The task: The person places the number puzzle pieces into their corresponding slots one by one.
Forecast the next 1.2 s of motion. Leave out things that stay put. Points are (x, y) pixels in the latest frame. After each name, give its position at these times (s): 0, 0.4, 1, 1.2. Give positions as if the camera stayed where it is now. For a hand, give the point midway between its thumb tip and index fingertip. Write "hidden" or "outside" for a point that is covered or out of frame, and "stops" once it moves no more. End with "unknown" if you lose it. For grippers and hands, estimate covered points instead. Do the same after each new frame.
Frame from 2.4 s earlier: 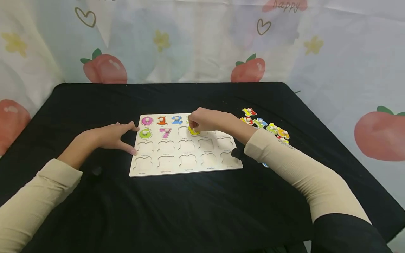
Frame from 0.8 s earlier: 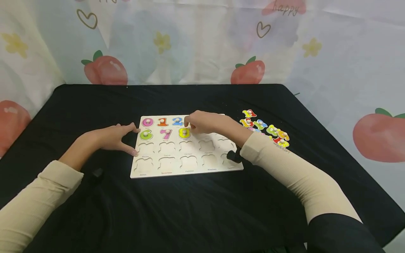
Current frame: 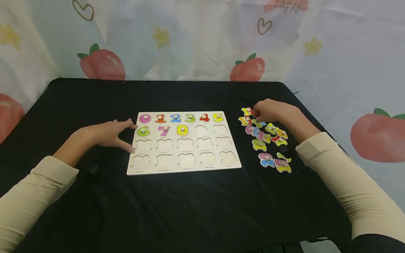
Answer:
orange number 9 puzzle piece: (282, 134) (282, 134) (282, 130) (270, 130)

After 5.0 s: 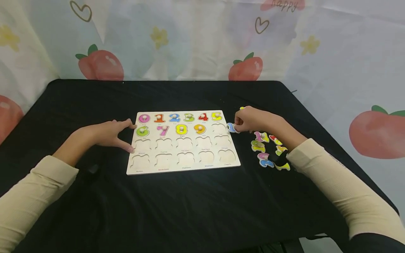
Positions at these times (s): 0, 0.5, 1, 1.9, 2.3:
blue and pink number 10 puzzle piece: (234, 128) (216, 129) (219, 128) stops
right hand: (242, 129) (225, 128) (227, 129) (277, 131) (262, 114)

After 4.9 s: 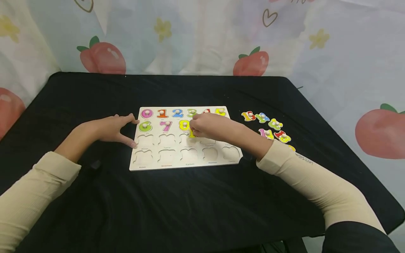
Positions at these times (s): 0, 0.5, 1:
yellow and red number 11 puzzle piece: (196, 134) (163, 143) (149, 142)
right hand: (202, 132) (172, 140) (157, 139)

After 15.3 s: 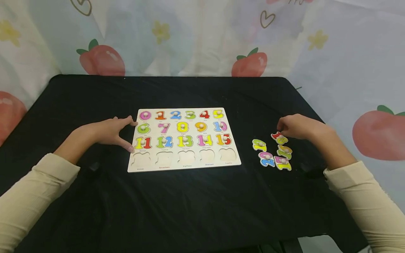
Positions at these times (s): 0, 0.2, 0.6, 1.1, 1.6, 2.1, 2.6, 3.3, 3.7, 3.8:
green and orange number 16 puzzle piece: (285, 152) (285, 152) (285, 152) (285, 152) (283, 150) (219, 155) (160, 167) (142, 160) stops
right hand: (285, 133) (283, 139) (273, 144) (282, 146) (287, 148) (229, 156) (168, 167) (146, 160) (153, 154) (159, 149)

